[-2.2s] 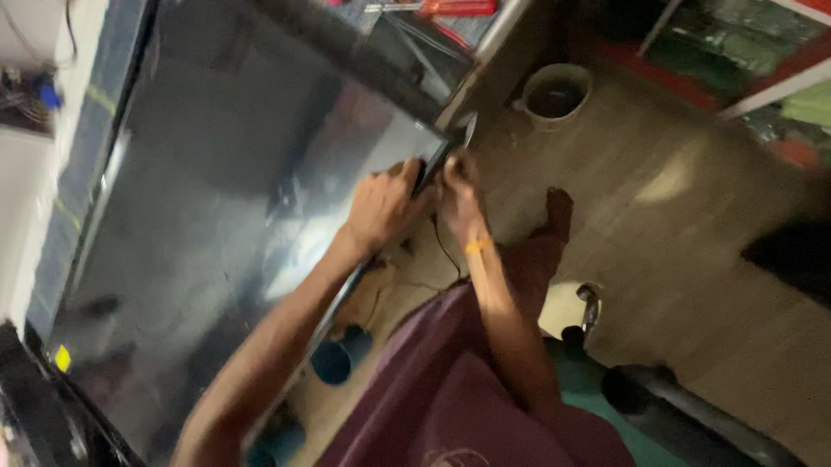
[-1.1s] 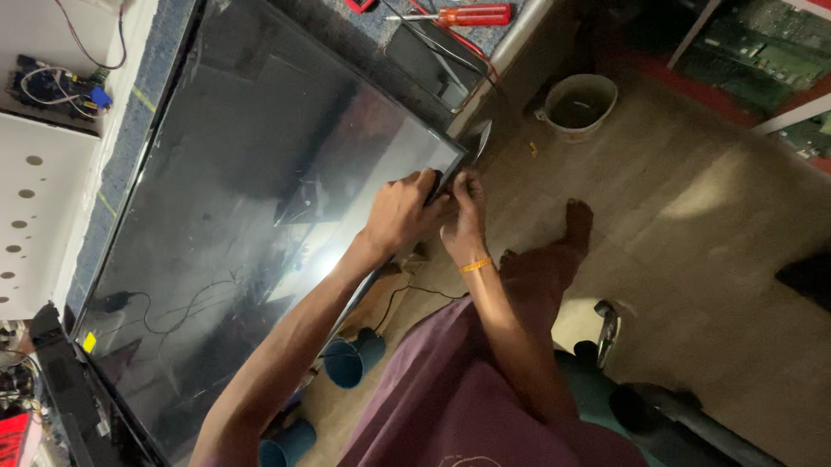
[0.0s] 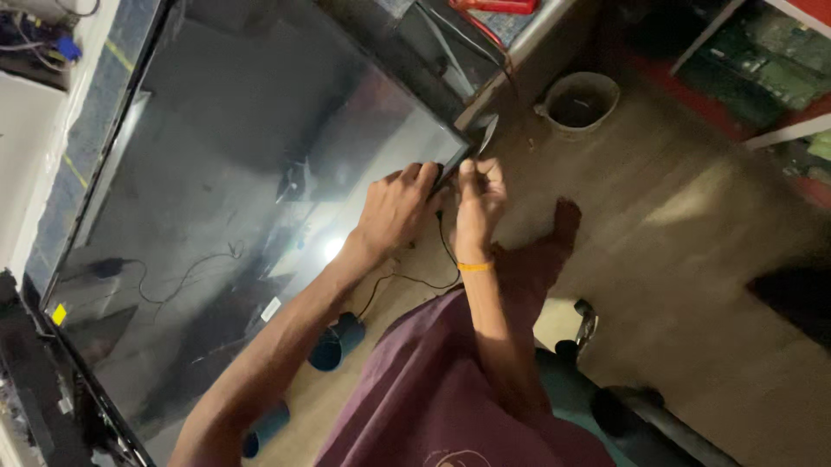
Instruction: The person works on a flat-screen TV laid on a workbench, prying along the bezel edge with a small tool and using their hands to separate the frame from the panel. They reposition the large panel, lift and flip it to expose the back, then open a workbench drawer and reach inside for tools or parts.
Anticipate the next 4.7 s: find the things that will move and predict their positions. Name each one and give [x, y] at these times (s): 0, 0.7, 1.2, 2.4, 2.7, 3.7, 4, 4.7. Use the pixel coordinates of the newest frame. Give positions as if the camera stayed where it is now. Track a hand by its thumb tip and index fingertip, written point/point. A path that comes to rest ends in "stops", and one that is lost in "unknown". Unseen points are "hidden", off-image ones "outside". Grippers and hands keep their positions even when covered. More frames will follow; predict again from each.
right hand: [466, 163]/[469, 175] [463, 157]/[463, 150] [467, 149]/[470, 167] [476, 170]/[471, 167] [471, 172]/[467, 169] [462, 163]/[463, 162] [462, 157]/[461, 156] [463, 153]/[464, 155]

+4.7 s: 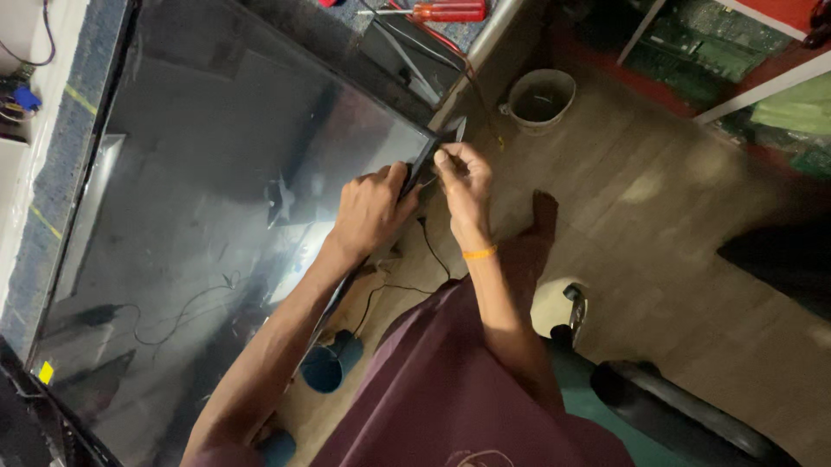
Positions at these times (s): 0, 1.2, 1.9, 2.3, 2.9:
thin black TV bezel frame: [325, 318] [308, 355] [305, 349] [311, 340] [300, 358]
small orange and black screwdriver: [435, 176] [479, 149] [474, 171] [470, 175] outside
left hand: [419, 190]/[400, 180] [434, 205]/[422, 184] [458, 201]/[437, 172] [452, 196]/[435, 169] [426, 198]/[398, 191]
right hand: [437, 155]/[438, 157] [473, 149]/[468, 147] [463, 163]/[461, 167] [459, 167]/[457, 170] outside

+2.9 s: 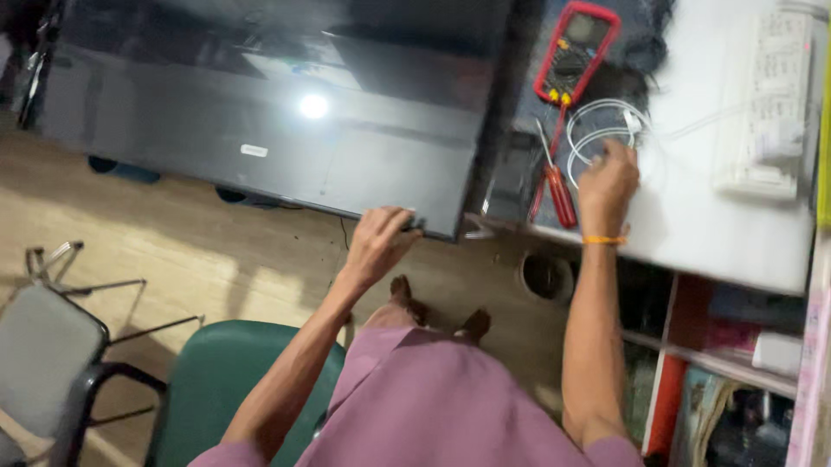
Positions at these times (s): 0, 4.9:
thin black TV bezel frame: [240, 189] [171, 149]
small orange and black screwdriver: [599, 160] [562, 140]
right hand: [598, 158]/[606, 142] [501, 219]/[503, 226]

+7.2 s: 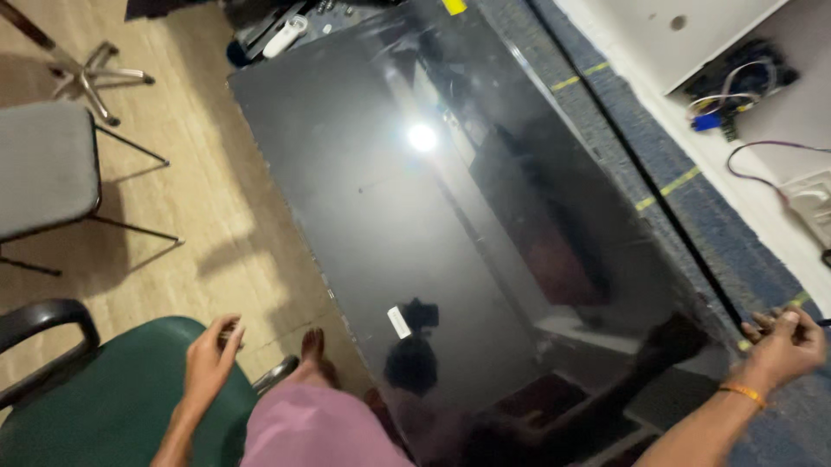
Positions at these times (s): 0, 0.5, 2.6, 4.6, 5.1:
flat-screen TV panel: [480, 246] [480, 246] [454, 234] [374, 84] [508, 123]
thin black TV bezel frame: [623, 140] [606, 120] stops
left hand: [241, 330]/[237, 318] [258, 238]/[263, 228] [604, 196]/[589, 189] outside [374, 240]/[382, 263]
right hand: [791, 313]/[785, 306] [502, 410]/[507, 407] unknown

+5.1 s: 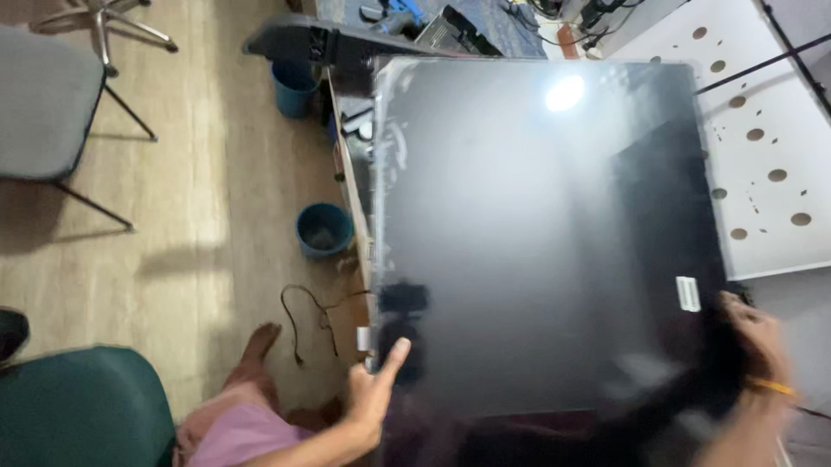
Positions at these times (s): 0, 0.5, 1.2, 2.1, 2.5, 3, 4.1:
flat-screen TV panel: [552, 285] [466, 321] [491, 339] [438, 357] [439, 352] [444, 363] [438, 351]
left hand: [400, 351]/[394, 372] [371, 375]/[361, 381] [359, 425]/[355, 429] [343, 256]/[344, 262] [344, 308]/[342, 315] [352, 332]/[361, 354] [347, 328]/[373, 372]
right hand: [737, 294]/[731, 310] [585, 277]/[587, 306] [572, 418]/[578, 411] outside outside outside outside

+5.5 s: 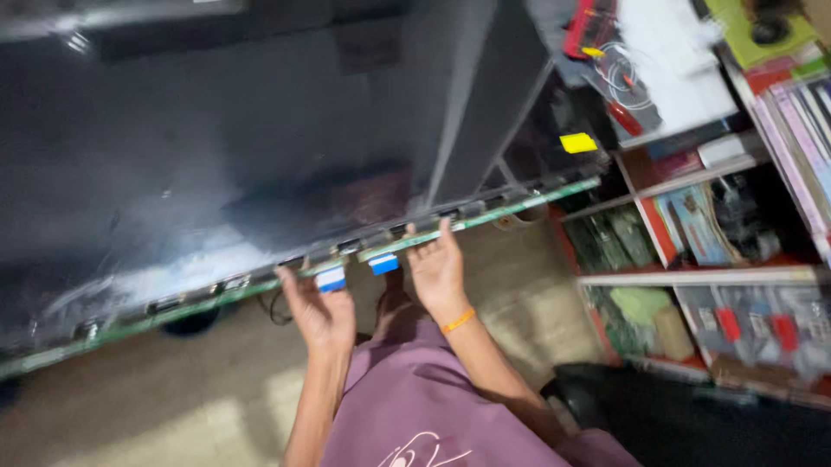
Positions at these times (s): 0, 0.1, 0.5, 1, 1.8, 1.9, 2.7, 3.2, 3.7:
flat-screen TV panel: [286, 143] [283, 134] [307, 126] [301, 126] [289, 125] [294, 123] [257, 156] [259, 161] [302, 174]
left hand: [278, 274]/[301, 256] [275, 271]/[306, 254] [265, 266]/[292, 259] [267, 262]/[290, 255] [265, 266]/[285, 260] [260, 271]/[282, 263] [206, 329]/[214, 323] [196, 353]/[205, 351] [194, 353]/[198, 366]
right hand: [447, 223]/[432, 221] [441, 225]/[428, 222] [429, 225]/[421, 222] [424, 223]/[420, 223] [435, 227]/[416, 245] [429, 233]/[415, 249] [673, 193]/[650, 199] [685, 121]/[671, 119] [596, 173]/[587, 169]

